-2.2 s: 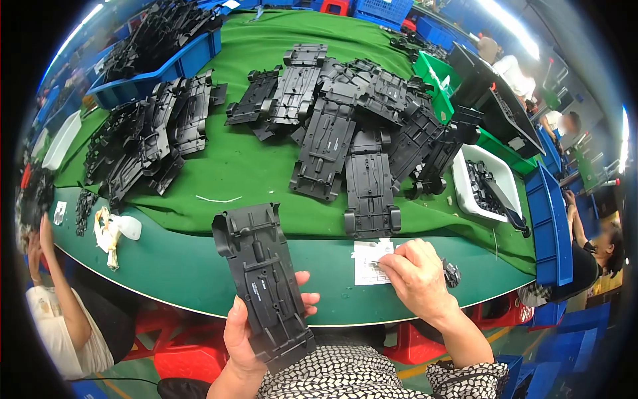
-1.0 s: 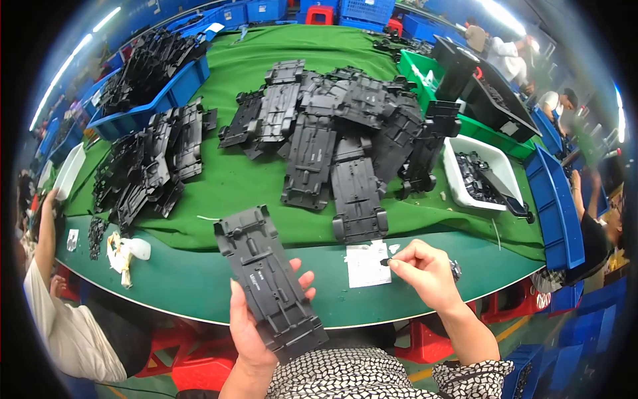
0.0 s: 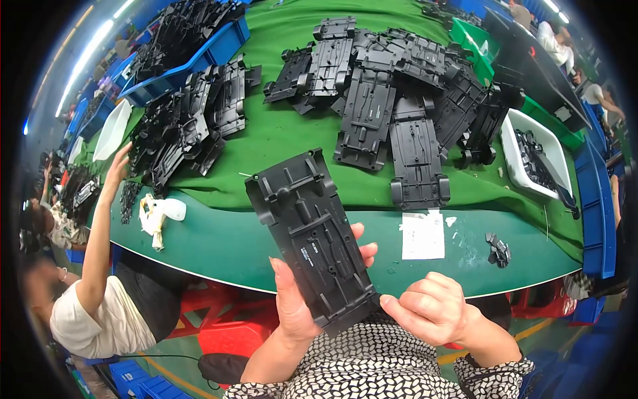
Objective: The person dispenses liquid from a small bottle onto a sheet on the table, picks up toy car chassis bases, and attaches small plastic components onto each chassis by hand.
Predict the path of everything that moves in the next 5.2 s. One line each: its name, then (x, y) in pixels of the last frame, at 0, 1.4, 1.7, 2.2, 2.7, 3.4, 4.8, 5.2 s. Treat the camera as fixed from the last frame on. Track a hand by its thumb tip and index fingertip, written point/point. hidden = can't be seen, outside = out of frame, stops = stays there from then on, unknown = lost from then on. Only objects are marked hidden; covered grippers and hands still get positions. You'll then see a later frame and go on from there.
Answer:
black toy car chassis: (313, 240) (299, 271) (302, 274) (305, 250) (322, 247) (312, 248) stops
small black plastic component: hidden hidden hidden hidden (496, 246) (460, 249) (423, 236) (442, 237)
left hand: (263, 261)/(336, 219) (234, 318)/(335, 251) (243, 321)/(341, 258) (260, 262)/(308, 219) (277, 256)/(331, 224) (265, 260)/(328, 227) (264, 260)/(323, 230) (264, 252)/(326, 226)
right hand: (400, 310)/(390, 300) (381, 308)/(375, 315) (381, 308)/(377, 317) (503, 260)/(504, 254) (498, 250)/(502, 240) (468, 254)/(463, 245) (441, 249)/(437, 239) (452, 236)/(452, 237)

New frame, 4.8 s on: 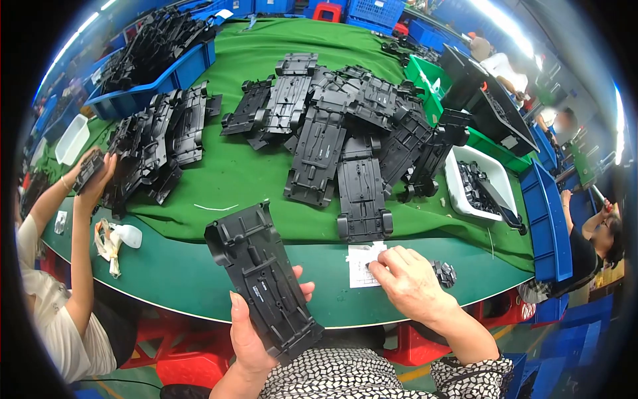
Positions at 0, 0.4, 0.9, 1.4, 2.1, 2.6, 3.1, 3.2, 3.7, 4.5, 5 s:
black toy car chassis: (264, 282) (268, 281) (271, 267) (275, 269) (275, 268) (247, 268) (231, 279) (231, 274) (233, 276) (235, 278) (229, 275)
small black plastic component: (369, 265) (387, 265) (351, 303) (306, 342) (294, 340) (288, 344) (288, 349) (287, 348) (289, 351) (289, 351) (284, 349)
left hand: (224, 292)/(277, 263) (225, 284)/(280, 260) (236, 265)/(284, 242) (250, 274)/(281, 244) (247, 280)/(282, 246) (241, 317)/(259, 247) (217, 324)/(239, 249) (204, 316)/(235, 247) (201, 315)/(232, 249) (202, 313)/(236, 247) (196, 308)/(231, 244)
right hand: (386, 276)/(382, 267) (396, 264)/(396, 265) (395, 287)/(396, 283) (325, 347)/(316, 342) (319, 350)/(308, 343) (322, 339)/(320, 330) (397, 332)/(379, 344) (512, 344)/(471, 370) (580, 336)/outside (572, 356)/outside (565, 354)/(530, 392)

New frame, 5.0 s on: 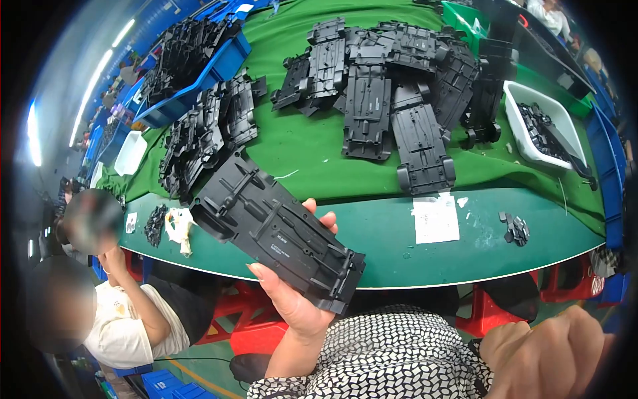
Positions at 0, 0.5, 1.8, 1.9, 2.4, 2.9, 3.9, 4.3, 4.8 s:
black toy car chassis: (279, 231) (231, 190) hidden hidden hidden hidden hidden hidden hidden
black toy car chassis: (326, 61) (326, 61) (330, 40) (327, 38) (264, 71) (303, 223) (295, 243) (283, 233) (336, 256)
left hand: (244, 264)/(283, 203) (188, 185)/(220, 155) (346, 56)/(315, 44) (337, 53)/(308, 40) (230, 85)/(278, 55) (261, 217)/(306, 193) (289, 266)/(279, 202) (320, 245)/(267, 197) (310, 252)/(308, 240)

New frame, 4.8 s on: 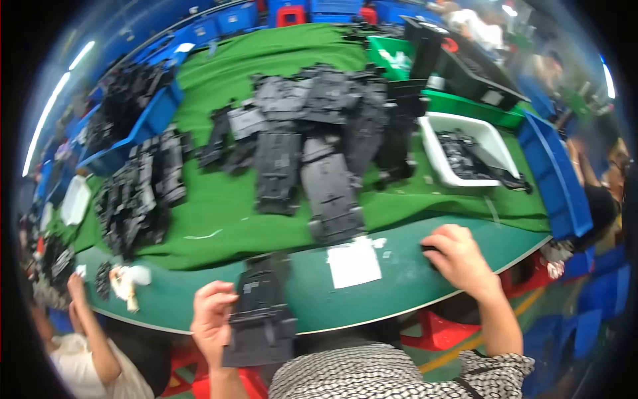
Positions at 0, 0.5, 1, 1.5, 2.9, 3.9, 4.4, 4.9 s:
black toy car chassis: (261, 309) (264, 307) (251, 309) (250, 316) (243, 302) (238, 301) (244, 293) (235, 294)
small black plastic component: hidden hidden hidden (434, 247) (366, 265) (347, 267) (364, 260) (347, 299)
left hand: (237, 308)/(231, 298) (244, 319)/(233, 299) (241, 319)/(229, 287) (222, 309)/(232, 290) (213, 303)/(246, 273) (218, 303)/(240, 274) (192, 292)/(235, 260) (190, 312)/(229, 262)
right hand: (432, 256)/(430, 245) (430, 254)/(430, 245) (429, 254)/(429, 244) (430, 252)/(431, 243) (378, 266)/(375, 258) (365, 267)/(358, 262) (370, 260)/(374, 259) (366, 304)/(357, 297)

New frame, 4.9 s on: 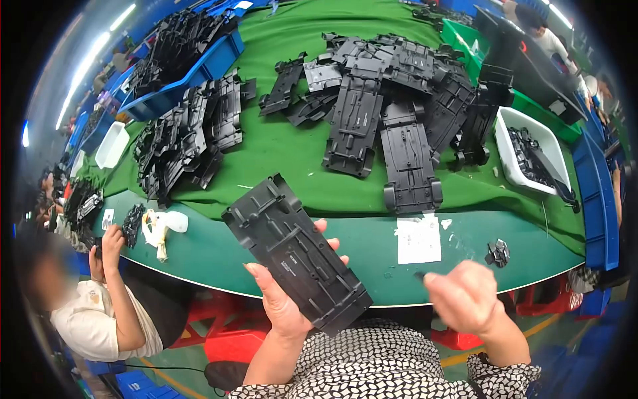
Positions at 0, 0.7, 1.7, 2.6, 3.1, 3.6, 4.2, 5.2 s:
black toy car chassis: (297, 254) (304, 255) (312, 295) (304, 269) (306, 264) (298, 262) (294, 261) (307, 260)
small black plastic component: (420, 276) (373, 300) (377, 309) hidden hidden hidden hidden hidden
small black plastic component: hidden hidden hidden (494, 250) (475, 246) (431, 243) (418, 242) (437, 240)
left hand: (240, 269)/(295, 217) (250, 280)/(308, 222) (254, 352)/(347, 272) (249, 268)/(294, 231) (253, 260)/(303, 229) (241, 268)/(295, 227) (239, 269)/(292, 227) (252, 257)/(305, 223)
right hand: (435, 284)/(433, 275) (393, 306)/(390, 305) (386, 312)/(382, 318) (496, 253)/(501, 245) (482, 251)/(477, 243) (444, 247)/(441, 240) (435, 254)/(432, 241) (444, 240)/(444, 243)

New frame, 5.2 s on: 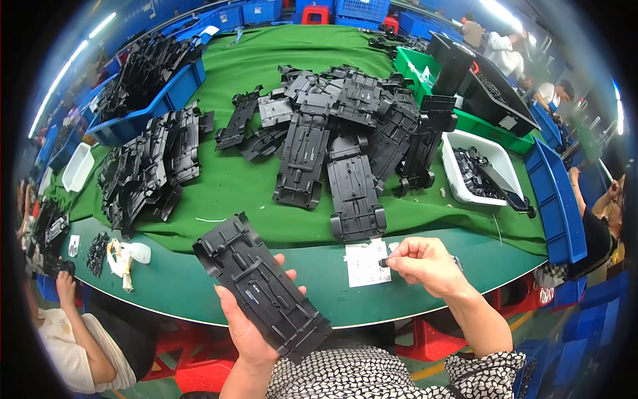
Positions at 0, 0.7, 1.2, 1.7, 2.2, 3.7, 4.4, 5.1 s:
black toy car chassis: (262, 287) (258, 279) (261, 276) (258, 277) (254, 275) (115, 167) (131, 148) hidden
black toy car chassis: (239, 119) (239, 119) (239, 119) (239, 119) (239, 119) (239, 119) (239, 119) (246, 98)
small black plastic component: (384, 262) (321, 345) (301, 342) (295, 342) (294, 346) hidden hidden hidden
left hand: (212, 286)/(258, 254) (222, 275)/(262, 243) (226, 278)/(265, 245) (229, 282)/(263, 246) (236, 296)/(261, 250) (82, 178)/(91, 158) (93, 125)/(106, 120) (235, 122)/(230, 112)
right hand: (390, 261)/(391, 264) (341, 347)/(332, 342) (323, 344)/(312, 341) (321, 347)/(310, 343) (323, 352)/(308, 346) (414, 296)/(412, 292) (413, 294)/(415, 291) (420, 293)/(424, 292)

